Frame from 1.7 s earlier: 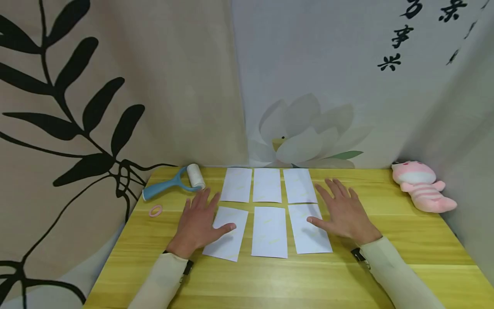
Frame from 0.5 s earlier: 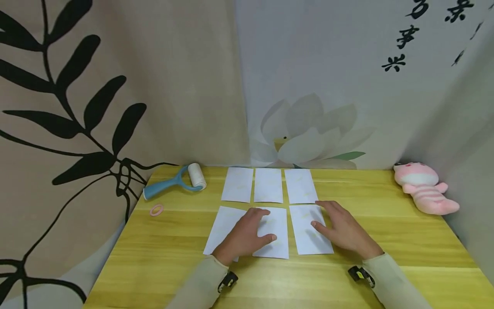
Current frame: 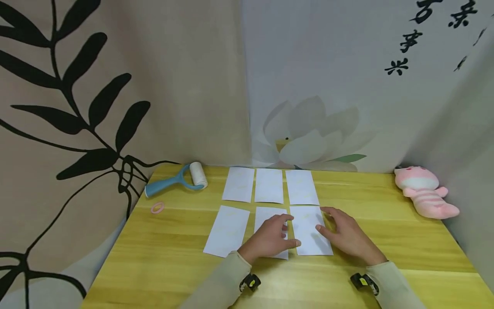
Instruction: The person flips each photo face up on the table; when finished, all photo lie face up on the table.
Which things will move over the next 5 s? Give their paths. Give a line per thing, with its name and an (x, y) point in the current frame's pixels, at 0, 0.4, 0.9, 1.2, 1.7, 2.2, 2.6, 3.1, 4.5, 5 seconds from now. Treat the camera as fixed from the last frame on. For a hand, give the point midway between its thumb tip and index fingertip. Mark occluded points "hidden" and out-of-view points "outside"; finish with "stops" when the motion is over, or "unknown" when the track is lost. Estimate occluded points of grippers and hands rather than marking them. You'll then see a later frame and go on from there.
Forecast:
left hand: (292, 229) (300, 235) (301, 236) (300, 238) (299, 236) (301, 242) (298, 237) (300, 240) stops
right hand: (313, 216) (313, 220) (313, 220) (313, 228) (312, 236) (314, 245) (314, 238) (312, 215) (310, 215) (312, 210)

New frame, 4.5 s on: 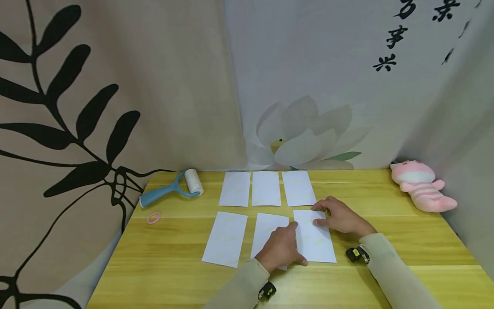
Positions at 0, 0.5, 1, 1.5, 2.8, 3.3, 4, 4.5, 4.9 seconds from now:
family portrait photo: (313, 235) (314, 235) (318, 232) (324, 233) (312, 227) stops
left hand: (297, 243) (298, 245) (307, 237) (318, 230) (294, 225) (292, 225) (291, 225) (289, 224) (279, 224)
right hand: (308, 216) (310, 211) (314, 205) (309, 201) (318, 209) (318, 214) (317, 220) (317, 219) (307, 214)

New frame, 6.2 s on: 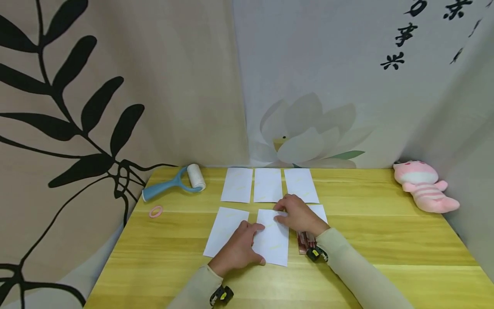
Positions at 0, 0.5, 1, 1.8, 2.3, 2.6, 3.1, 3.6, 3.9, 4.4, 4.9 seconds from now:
autumn dog photo: (271, 237) (272, 237) (274, 236) (278, 234) (276, 230) (272, 226) (266, 223) (269, 226) stops
left hand: (260, 244) (259, 244) (259, 244) (275, 227) (264, 224) (259, 220) (249, 216) (252, 218) stops
right hand: (270, 215) (272, 215) (273, 209) (263, 202) (258, 198) (266, 197) (275, 209) (279, 223) stops

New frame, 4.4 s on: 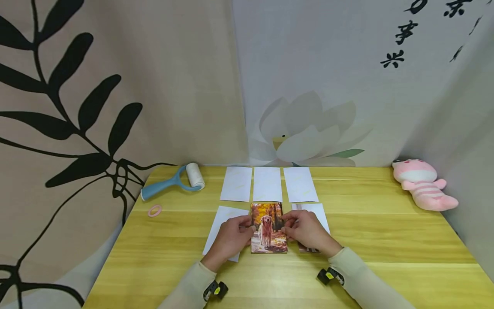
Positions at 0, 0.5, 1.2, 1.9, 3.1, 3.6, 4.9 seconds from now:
family portrait photo: (226, 233) (226, 233) (226, 233) (227, 233) (228, 235) (231, 230) (227, 219)
left hand: (250, 222) (250, 220) (233, 228) (220, 242) (214, 240) (218, 233) (214, 213)
right hand: (276, 224) (278, 223) (259, 213) (236, 204) (231, 208) (234, 204) (236, 191)

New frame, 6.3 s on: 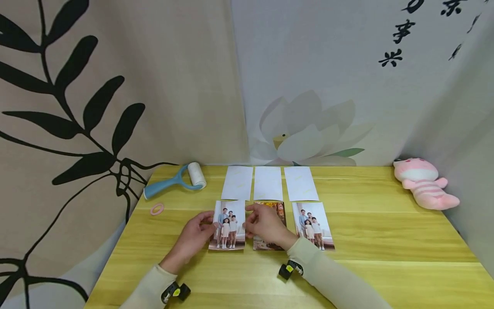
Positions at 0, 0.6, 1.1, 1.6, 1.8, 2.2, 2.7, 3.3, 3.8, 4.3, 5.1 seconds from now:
left hand: (211, 218) (211, 220) (212, 217) (220, 197) (219, 194) (223, 191) (223, 192) (223, 191) (222, 192) (221, 192) (235, 181)
right hand: (240, 216) (240, 221) (239, 218) (244, 193) (245, 182) (239, 171) (240, 167) (244, 172) (241, 171) (241, 165) (240, 154)

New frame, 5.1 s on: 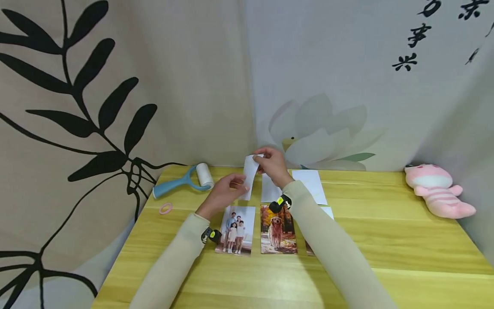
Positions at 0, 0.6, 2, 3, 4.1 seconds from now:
autumn dog photo: (250, 177) (253, 181) (245, 178) (244, 186) (245, 184)
left hand: (244, 182) (243, 181) (229, 179) (228, 185) (262, 189)
right hand: (249, 155) (242, 156) (255, 177) (252, 186) (272, 170)

